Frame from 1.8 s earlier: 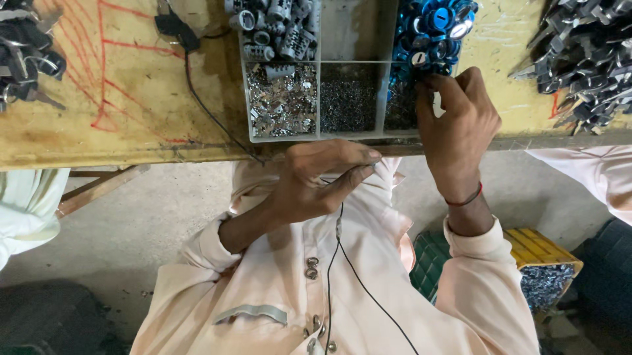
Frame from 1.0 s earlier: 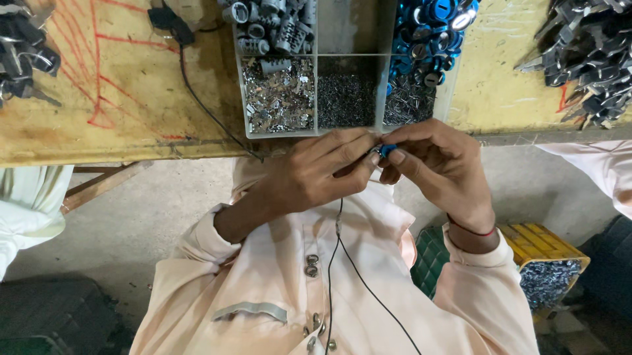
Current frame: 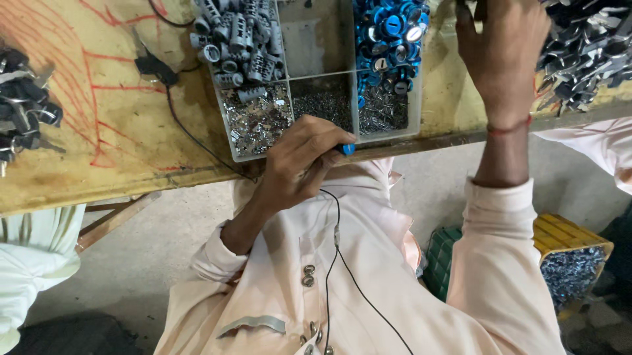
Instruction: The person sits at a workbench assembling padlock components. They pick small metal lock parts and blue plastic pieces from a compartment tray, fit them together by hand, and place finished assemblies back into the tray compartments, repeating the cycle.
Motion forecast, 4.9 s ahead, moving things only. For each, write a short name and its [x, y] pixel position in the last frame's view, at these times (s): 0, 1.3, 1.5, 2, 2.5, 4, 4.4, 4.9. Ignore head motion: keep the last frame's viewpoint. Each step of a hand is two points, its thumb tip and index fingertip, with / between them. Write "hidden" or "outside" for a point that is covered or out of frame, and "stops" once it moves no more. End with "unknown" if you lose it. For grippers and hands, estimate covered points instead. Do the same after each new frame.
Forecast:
blue lock cap: [347, 149] [358, 156] [366, 157] [412, 111] [470, 52] stops
pair of black-headed keys: hidden [456, 136] [394, 152] [534, 74] [458, 78] stops
left hand: [340, 148]/[346, 135] [354, 159]/[359, 139] [350, 164]/[355, 141] [332, 159]/[322, 126] [282, 134]/[271, 133] [321, 144]/[324, 131] [322, 156]/[320, 141] [323, 143]/[322, 135]
right hand: [469, 4]/[476, 3] [466, 128]/[459, 127] [389, 155]/[385, 137] [454, 110]/[468, 65] [336, 129]/[339, 120] [340, 131]/[338, 135] [341, 137]/[346, 115] [380, 114]/[387, 107]

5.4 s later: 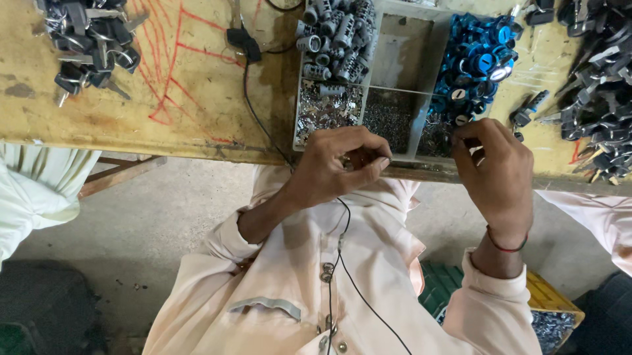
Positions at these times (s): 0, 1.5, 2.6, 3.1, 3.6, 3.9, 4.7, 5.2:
grey lock cylinder: hidden hidden hidden hidden hidden [346, 77] [366, 170] [380, 179]
left hand: [384, 162]/[385, 154] [389, 180]/[394, 169] [376, 176]/[381, 168] [366, 192]/[367, 184] [352, 195]/[357, 187] [350, 195]/[354, 191] [360, 176]/[354, 174] [376, 183]/[367, 179]
right hand: [455, 141]/[460, 136] [395, 182]/[410, 175] [388, 176]/[401, 166] [376, 196]/[380, 188] [372, 188]/[374, 168] [341, 79]/[353, 66] [378, 176]/[370, 162] [394, 190]/[388, 173]

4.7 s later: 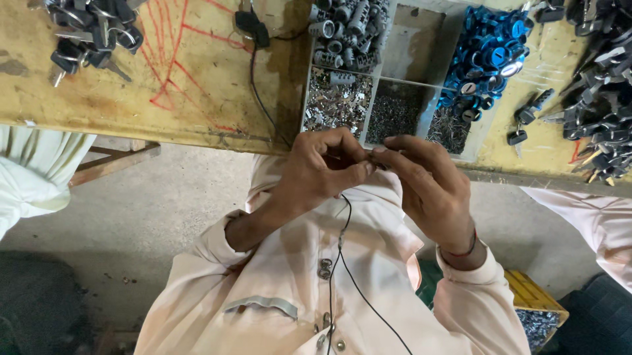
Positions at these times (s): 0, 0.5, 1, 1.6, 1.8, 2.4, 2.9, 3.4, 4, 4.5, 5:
blue lock cap: [536, 105] [536, 105] [536, 105] [536, 105] [536, 105] [536, 105] [536, 105] [536, 105] [503, 159] [428, 128] [418, 203]
grey lock cylinder: [545, 96] [545, 96] [545, 96] [545, 96] [545, 96] [545, 96] [545, 96] [545, 96] [483, 108] [420, 120] [415, 215]
pair of black-headed keys: [520, 126] [520, 126] [520, 126] [520, 126] [520, 126] [520, 126] [520, 126] [520, 126] [489, 174] [435, 152] [412, 179]
grey lock cylinder: [376, 160] [389, 170] [403, 165] [401, 160] [400, 165] [411, 174] hidden hidden hidden hidden hidden
blue lock cap: hidden hidden hidden [504, 67] [512, 77] [416, 176] [419, 177] [422, 178] [435, 180] [406, 169] [396, 162]
left hand: [369, 166]/[362, 165] [385, 174]/[375, 170] [390, 174]/[394, 160] [395, 168]/[401, 155] [394, 171]/[396, 162] [392, 187]/[402, 182] [397, 197]/[424, 185] [412, 184]/[430, 166] [415, 180]/[438, 160] [396, 174]/[410, 156] [400, 195]/[392, 182]
right hand: [388, 167]/[381, 152] [403, 182]/[399, 164] [416, 179]/[427, 153] [494, 81]/[514, 64] [508, 91]/[528, 74] [426, 180]/[422, 167] [414, 201]/[435, 160] [512, 156]/[531, 154] [485, 173]/[524, 173] [414, 178]/[453, 163] [402, 218]/[421, 166]

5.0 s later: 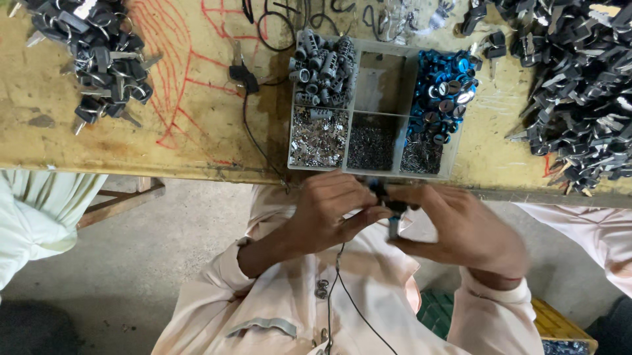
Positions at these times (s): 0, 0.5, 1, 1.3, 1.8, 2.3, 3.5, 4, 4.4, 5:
left hand: [380, 213]/[372, 202] [327, 158]/[322, 153] [326, 159]/[320, 154] [329, 160]/[322, 157] [361, 178]/[376, 160] [372, 178]/[381, 164] [364, 186]/[380, 171] [376, 193]/[377, 187] [372, 177]/[371, 168] [378, 180]/[376, 174]
right hand: [383, 235]/[393, 185] [368, 157]/[377, 152] [369, 159]/[378, 152] [384, 161]/[386, 156] [390, 172]/[393, 170] [389, 174]/[385, 171] [386, 186]/[387, 182] [387, 190]/[384, 167] [412, 167]/[417, 162] [426, 164]/[430, 161]

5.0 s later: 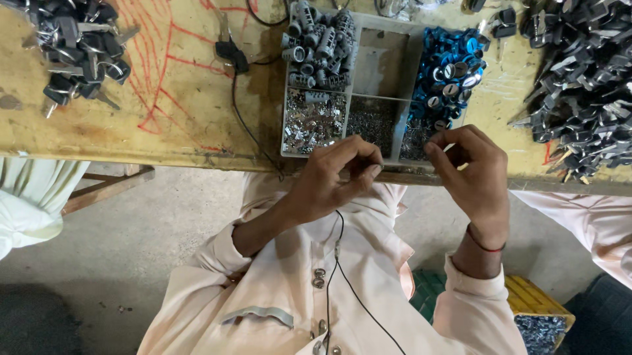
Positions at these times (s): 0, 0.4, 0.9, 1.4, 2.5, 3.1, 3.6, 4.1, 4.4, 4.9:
grey lock cylinder: [317, 97] [317, 97] [317, 97] [317, 97] [310, 98] [360, 169] [370, 178] [380, 178] [385, 182] [388, 182]
left hand: [377, 169]/[375, 162] [382, 170]/[385, 167] [381, 178]/[383, 173] [372, 175]/[375, 171] [347, 202]/[351, 195] [347, 175]/[345, 170] [361, 180]/[353, 175] [370, 179]/[362, 175] [376, 183]/[368, 179] [382, 184]/[371, 181]
right hand: [427, 152]/[431, 148] [389, 178]/[393, 174] [396, 181]/[403, 175] [382, 175]/[387, 175] [309, 108]/[312, 93] [366, 170]/[365, 159] [381, 179]/[376, 169] [389, 178]/[385, 164] [391, 180]/[388, 167] [396, 183]/[397, 170]

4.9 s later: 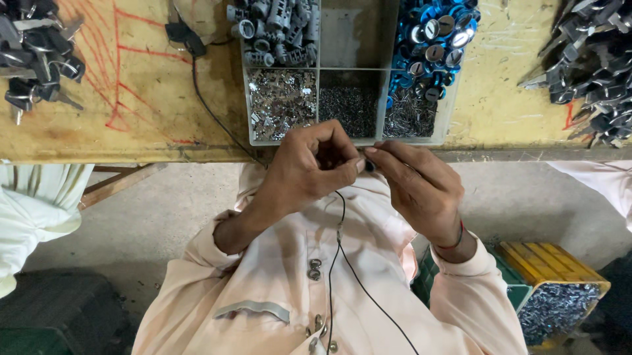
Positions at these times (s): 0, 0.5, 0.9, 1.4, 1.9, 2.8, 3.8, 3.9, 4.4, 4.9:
blue lock cap: hidden hidden hidden hidden [397, 99] [378, 158] [358, 144] [356, 145] [379, 174] [375, 187]
pair of black-headed keys: hidden hidden hidden hidden hidden hidden [545, 91] [552, 95] [390, 159] hidden
left hand: [361, 167]/[351, 163] [364, 160]/[357, 153] [364, 170]/[364, 155] [369, 181]/[369, 170] [356, 171]/[357, 156] [362, 172]/[357, 168] [361, 150]/[360, 129] [360, 152]/[359, 132] [371, 180]/[376, 160] [366, 190]/[372, 173]
right hand: [379, 164]/[375, 150] [385, 162]/[377, 148] [372, 166]/[379, 143] [404, 113]/[412, 112] [393, 110]/[402, 96] [389, 159]/[393, 156] [544, 111]/[552, 93] [551, 113]/[562, 100] [407, 169]/[397, 148] [399, 200]/[379, 142]

